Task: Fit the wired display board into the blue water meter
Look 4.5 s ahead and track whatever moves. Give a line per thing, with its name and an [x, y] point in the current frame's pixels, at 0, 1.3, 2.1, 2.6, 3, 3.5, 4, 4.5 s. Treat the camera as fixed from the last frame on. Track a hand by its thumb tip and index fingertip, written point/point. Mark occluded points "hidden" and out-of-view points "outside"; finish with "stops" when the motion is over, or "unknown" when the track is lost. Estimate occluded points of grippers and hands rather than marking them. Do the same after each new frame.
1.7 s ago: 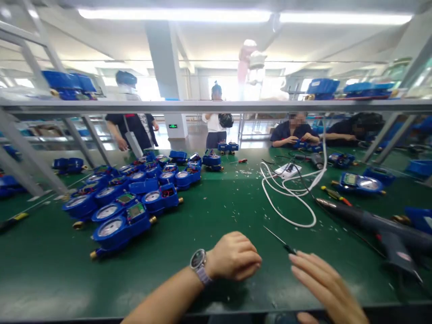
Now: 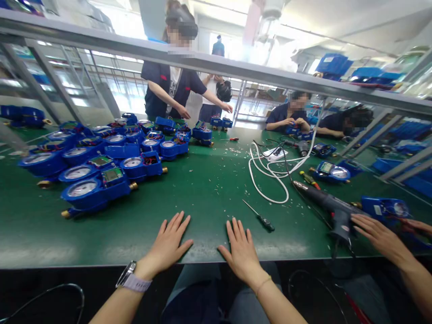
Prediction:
black-handled screwdriver: [260, 218] hidden [265, 213] [256, 197] stops
left hand: [191, 239]/[190, 216] [237, 247]/[242, 220] [284, 280]/[286, 249] [289, 242]/[285, 219] [297, 230]/[288, 208] [322, 247]/[305, 219] [305, 208]/[296, 198] [297, 202]/[290, 195]
right hand: [219, 245]/[227, 222] [236, 197]/[240, 187] [272, 206]/[273, 199] [289, 226]/[286, 215] [294, 208]/[299, 200] [308, 221]/[299, 215] [295, 228]/[299, 215] [289, 209]/[287, 199]

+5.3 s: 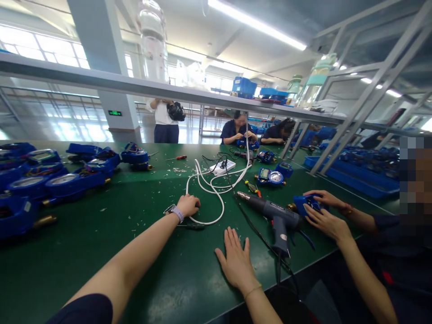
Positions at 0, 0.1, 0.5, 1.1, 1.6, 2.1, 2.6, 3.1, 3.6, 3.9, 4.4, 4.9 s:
left hand: [200, 207]/[198, 204] [200, 207]/[198, 204] [209, 208]/[209, 211] [226, 248]/[227, 249] [215, 223]/[220, 222] [156, 261]/[164, 263] [155, 273]/[161, 273] stops
right hand: [217, 248]/[225, 230] [219, 239]/[227, 224] [228, 219]/[231, 207] [225, 214]/[221, 208] [206, 273]/[208, 247] [218, 230]/[219, 222] [211, 221]/[217, 221] [211, 220]/[214, 216] [211, 216]/[214, 215] [209, 217]/[213, 216] stops

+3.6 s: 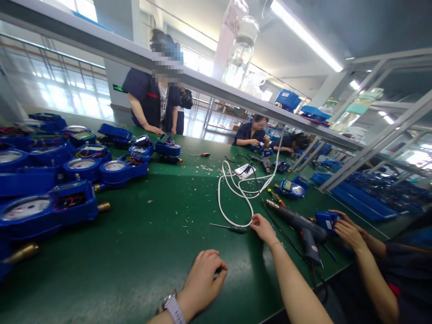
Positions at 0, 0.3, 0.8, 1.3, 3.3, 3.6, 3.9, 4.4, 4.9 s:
right hand: [248, 221]/[249, 220] [248, 222]/[249, 221] [248, 223]/[249, 221] [248, 224]/[249, 224] [233, 240]/[230, 225] [194, 248]/[194, 226] [188, 246]/[190, 226] [187, 252]/[190, 225] [204, 305]/[206, 259]

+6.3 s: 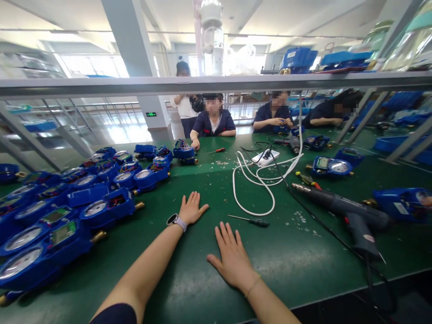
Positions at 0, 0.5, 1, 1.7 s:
left hand: [208, 205]/[201, 194] [226, 189]/[224, 180] [219, 214]/[217, 201] [294, 261]/[284, 236]
right hand: [208, 258]/[216, 230] [209, 251]/[215, 227] [212, 251]/[217, 229] [284, 262]/[281, 234]

